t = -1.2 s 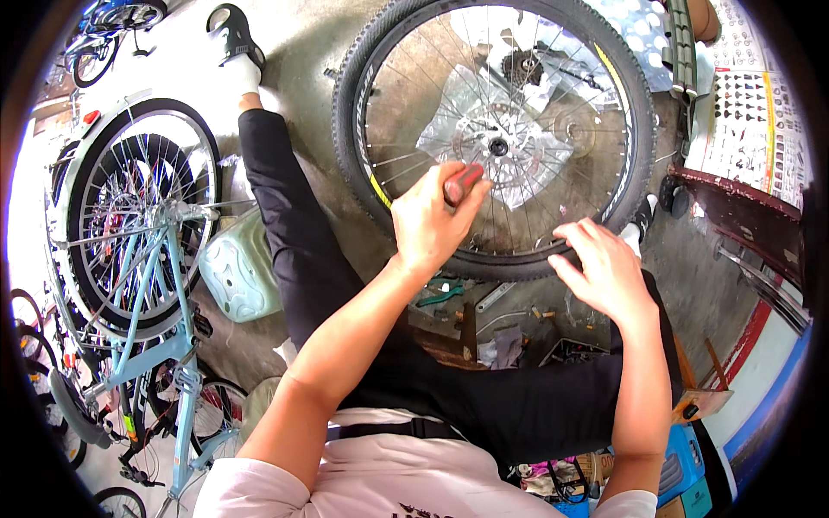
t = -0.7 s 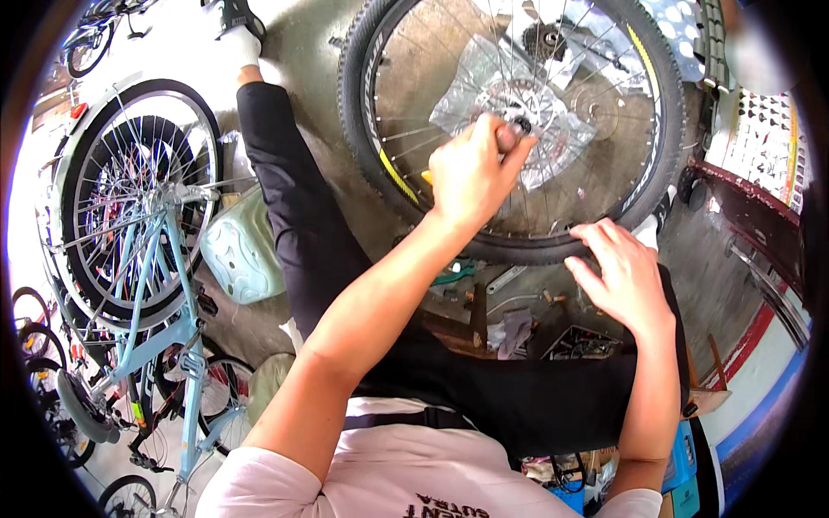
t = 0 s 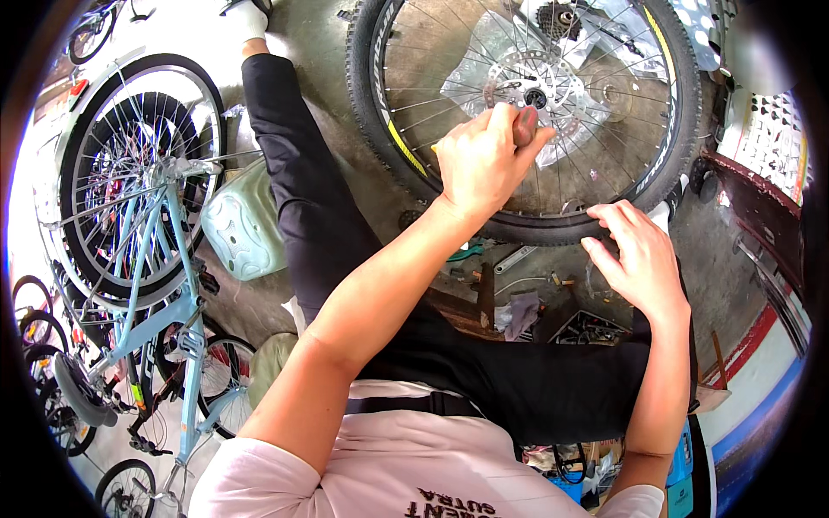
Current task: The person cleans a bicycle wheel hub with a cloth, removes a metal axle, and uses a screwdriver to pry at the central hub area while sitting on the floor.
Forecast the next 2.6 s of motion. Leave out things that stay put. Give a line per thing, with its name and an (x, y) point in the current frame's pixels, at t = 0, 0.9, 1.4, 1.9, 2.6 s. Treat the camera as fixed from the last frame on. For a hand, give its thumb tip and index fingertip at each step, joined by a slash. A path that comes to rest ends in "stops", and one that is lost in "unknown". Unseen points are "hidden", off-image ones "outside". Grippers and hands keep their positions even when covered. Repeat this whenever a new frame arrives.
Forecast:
red-handled screwdriver: (523, 126) (537, 110) (506, 148) (517, 127) (508, 80)
left hand: (545, 135)/(514, 120) (554, 119)/(528, 105) (521, 154)/(505, 122) (531, 132)/(518, 105) (530, 90)/(509, 80)

